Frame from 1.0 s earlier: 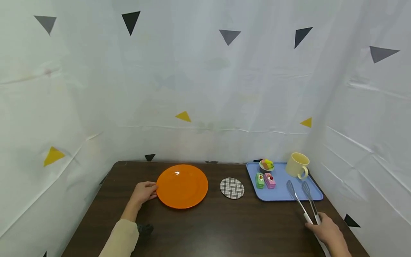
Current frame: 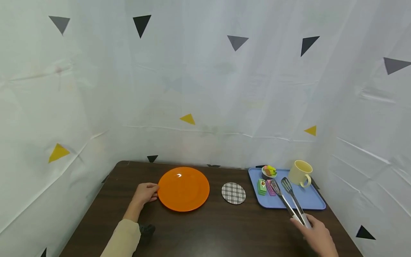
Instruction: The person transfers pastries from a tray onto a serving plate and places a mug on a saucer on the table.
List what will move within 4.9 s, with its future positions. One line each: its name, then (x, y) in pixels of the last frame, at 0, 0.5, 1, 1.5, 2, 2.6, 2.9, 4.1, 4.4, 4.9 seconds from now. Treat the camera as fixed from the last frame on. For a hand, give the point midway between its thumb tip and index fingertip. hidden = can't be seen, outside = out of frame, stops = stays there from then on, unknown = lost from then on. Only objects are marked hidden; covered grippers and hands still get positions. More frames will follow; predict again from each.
metal tongs with white handles: (297, 211) (283, 211) (280, 210) (279, 211) (279, 211) (268, 203) (250, 198) (199, 194) (196, 195) (196, 196)
green cake slice: (262, 187) (262, 187) (262, 187) (260, 186) (260, 185) (250, 175) (231, 166) (180, 174) (177, 177) (176, 179)
right hand: (294, 213) (282, 212) (279, 213) (279, 214) (278, 213) (268, 205) (248, 200) (204, 196) (200, 197) (200, 199)

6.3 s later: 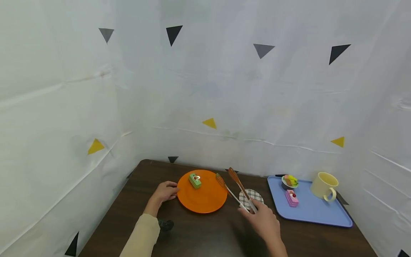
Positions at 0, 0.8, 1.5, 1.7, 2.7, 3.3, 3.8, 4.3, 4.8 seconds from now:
metal tongs with white handles: (243, 199) (276, 206) (302, 216) (307, 219) (307, 223) (306, 222) (297, 213) (286, 207) (270, 200)
pink cake slice: (292, 198) (292, 198) (292, 198) (292, 198) (292, 196) (291, 196) (282, 183) (270, 177) (254, 170)
right hand: (244, 199) (275, 206) (299, 217) (302, 221) (307, 230) (306, 229) (297, 218) (286, 209) (270, 202)

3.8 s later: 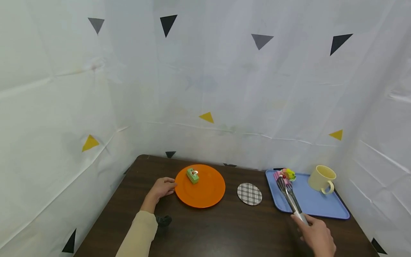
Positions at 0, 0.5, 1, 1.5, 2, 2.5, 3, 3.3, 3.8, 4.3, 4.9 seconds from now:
metal tongs with white handles: (295, 207) (284, 201) (267, 195) (253, 192) (234, 196) (225, 197) (226, 198) (227, 198) (235, 198) (253, 200) (273, 203)
pink cake slice: (280, 178) (268, 171) (252, 165) (238, 165) (217, 170) (208, 175) stops
right hand: (295, 212) (283, 203) (268, 197) (255, 195) (237, 197) (228, 198) (228, 199) (229, 198) (236, 199) (251, 200) (272, 204)

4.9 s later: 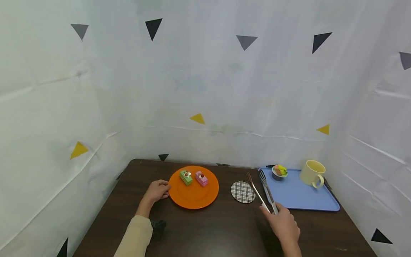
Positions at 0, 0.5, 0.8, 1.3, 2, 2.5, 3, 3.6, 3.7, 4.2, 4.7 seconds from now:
metal tongs with white handles: (266, 200) (287, 204) (294, 204) (297, 199) (294, 193) (292, 191) (289, 190) (289, 191) (289, 191) (285, 189) (274, 187)
round fruit tart: (279, 172) (279, 172) (279, 172) (279, 172) (279, 172) (279, 172) (279, 170) (278, 171) (277, 171) (273, 167) (263, 165)
right hand: (265, 200) (284, 207) (292, 207) (296, 202) (293, 196) (290, 192) (288, 191) (288, 192) (287, 192) (283, 188) (271, 188)

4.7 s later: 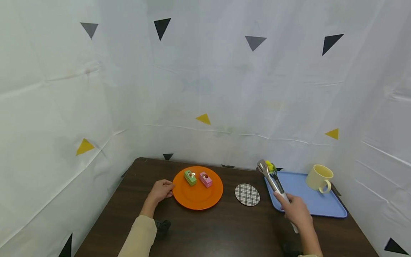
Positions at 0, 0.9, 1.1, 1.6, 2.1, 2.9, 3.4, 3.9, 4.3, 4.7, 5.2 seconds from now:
metal tongs with white handles: (279, 191) (244, 194) (240, 196) (227, 202) (220, 204) (220, 205) (224, 207) (239, 212) (251, 213) (266, 216) (297, 217)
round fruit tart: (268, 168) (230, 171) (224, 173) (210, 180) (201, 184) stops
right hand: (276, 191) (246, 194) (242, 196) (231, 200) (222, 203) (222, 203) (228, 206) (239, 210) (251, 212) (265, 216) (295, 219)

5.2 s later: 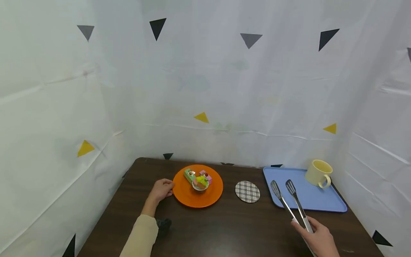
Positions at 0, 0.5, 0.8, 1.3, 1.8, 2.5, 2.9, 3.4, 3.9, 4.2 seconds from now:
metal tongs with white handles: (297, 213) (310, 220) (309, 221) (310, 223) stops
left hand: (177, 181) (177, 181) (178, 181) (177, 181) (177, 181) (177, 182) (175, 181) (190, 163) (225, 173) (236, 178)
right hand: (295, 215) (310, 223) (311, 226) (311, 229) (311, 230) (314, 234) (317, 229) (328, 206) (328, 187) (327, 180)

